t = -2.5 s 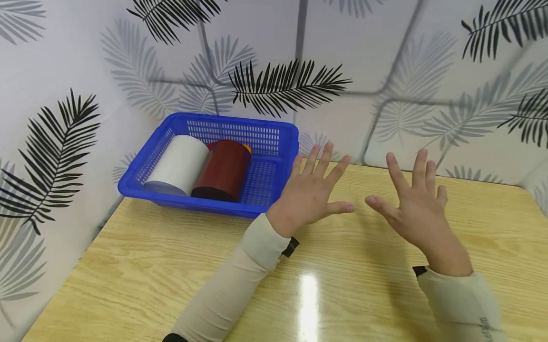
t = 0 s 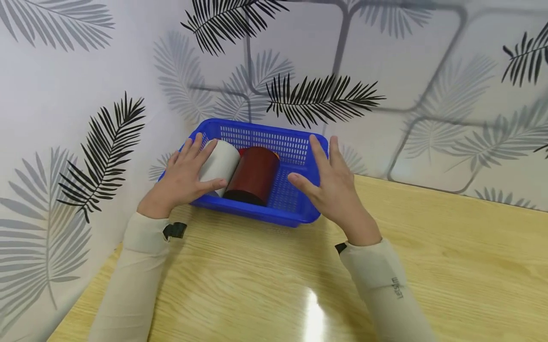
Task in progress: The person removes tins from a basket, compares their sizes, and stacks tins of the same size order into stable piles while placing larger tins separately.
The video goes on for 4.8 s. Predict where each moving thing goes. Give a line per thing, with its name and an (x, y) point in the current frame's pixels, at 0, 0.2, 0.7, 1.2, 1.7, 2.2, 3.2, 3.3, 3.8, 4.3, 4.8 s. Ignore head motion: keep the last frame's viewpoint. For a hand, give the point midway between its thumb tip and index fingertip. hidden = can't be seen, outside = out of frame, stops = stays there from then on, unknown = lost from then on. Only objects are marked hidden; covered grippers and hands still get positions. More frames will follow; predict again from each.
large dark red tin: (253, 176) (253, 176) (253, 176) (253, 176) (253, 176) (251, 176) (266, 159) (270, 156) (275, 147) (298, 152) (314, 174)
left hand: (227, 160) (216, 160) (205, 165) (200, 168) (197, 171) unknown

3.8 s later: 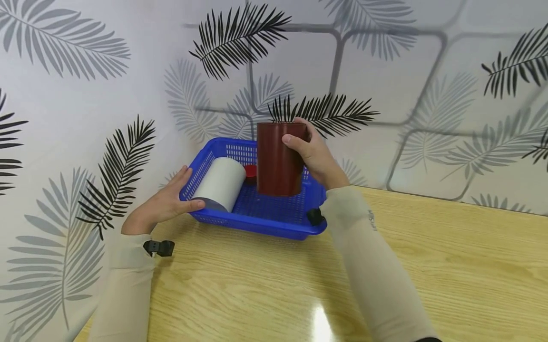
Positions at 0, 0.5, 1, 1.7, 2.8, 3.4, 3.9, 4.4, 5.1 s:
large dark red tin: (280, 160) (301, 164) (317, 182) (330, 192) (407, 203) (420, 197) (440, 200) (458, 206) (458, 200)
right hand: (289, 130) (309, 136) (324, 161) (340, 173) (414, 188) (422, 181) (448, 185) (466, 193) (481, 189)

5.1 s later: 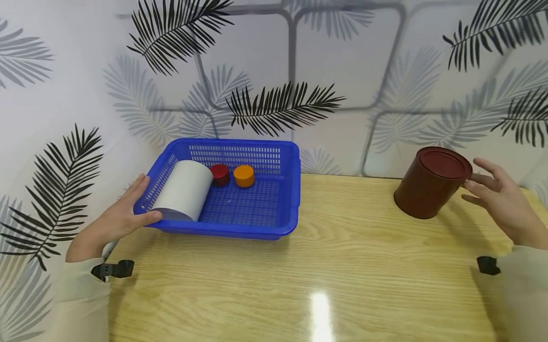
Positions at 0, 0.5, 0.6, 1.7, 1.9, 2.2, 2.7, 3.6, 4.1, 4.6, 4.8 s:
large dark red tin: (431, 182) (428, 181) (427, 182) (427, 186) (429, 185) (430, 185) (427, 184) (416, 185) stops
right hand: (452, 170) (434, 164) (434, 165) (438, 168) (434, 166) (437, 166) (435, 167) (446, 140) (390, 144) (346, 132) (326, 128)

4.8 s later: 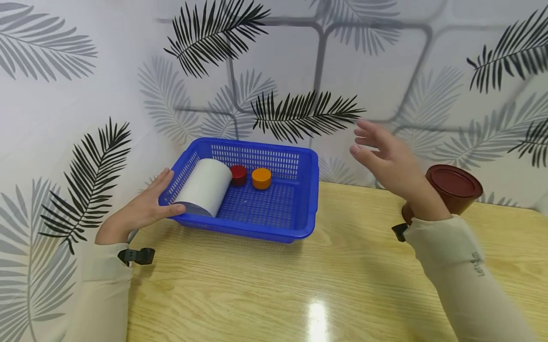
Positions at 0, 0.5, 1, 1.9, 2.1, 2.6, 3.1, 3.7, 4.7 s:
large white tin: (203, 188) (203, 188) (203, 188) (203, 188) (203, 188) (200, 186) (207, 183) (216, 167) (269, 152)
right hand: (349, 137) (303, 123) (264, 121) (227, 179) (227, 180) (219, 168) (217, 156) (221, 140) (274, 127)

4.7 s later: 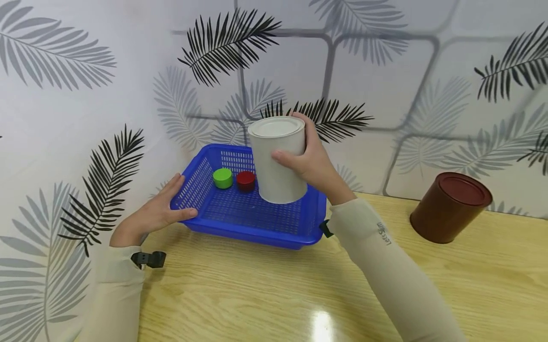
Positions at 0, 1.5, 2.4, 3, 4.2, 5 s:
large white tin: (279, 160) (332, 209) (405, 238) (469, 257) (478, 257) (476, 256)
right hand: (284, 135) (340, 195) (406, 221) (464, 238) (476, 242) (476, 242)

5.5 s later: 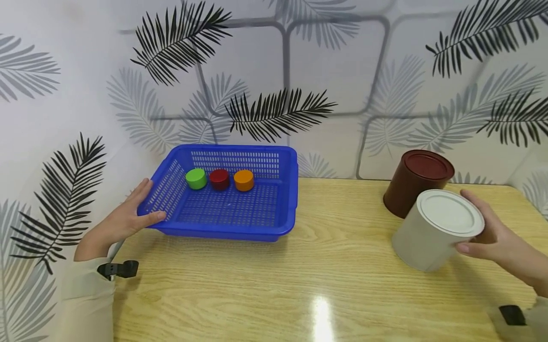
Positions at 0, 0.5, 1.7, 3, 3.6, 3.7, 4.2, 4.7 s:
small orange tin: (244, 180) (244, 180) (244, 180) (244, 180) (244, 180) (244, 180) (244, 180) (236, 189)
right hand: (447, 211) (462, 197) (341, 180) (251, 139) (239, 135) (236, 138) (239, 158) (239, 174)

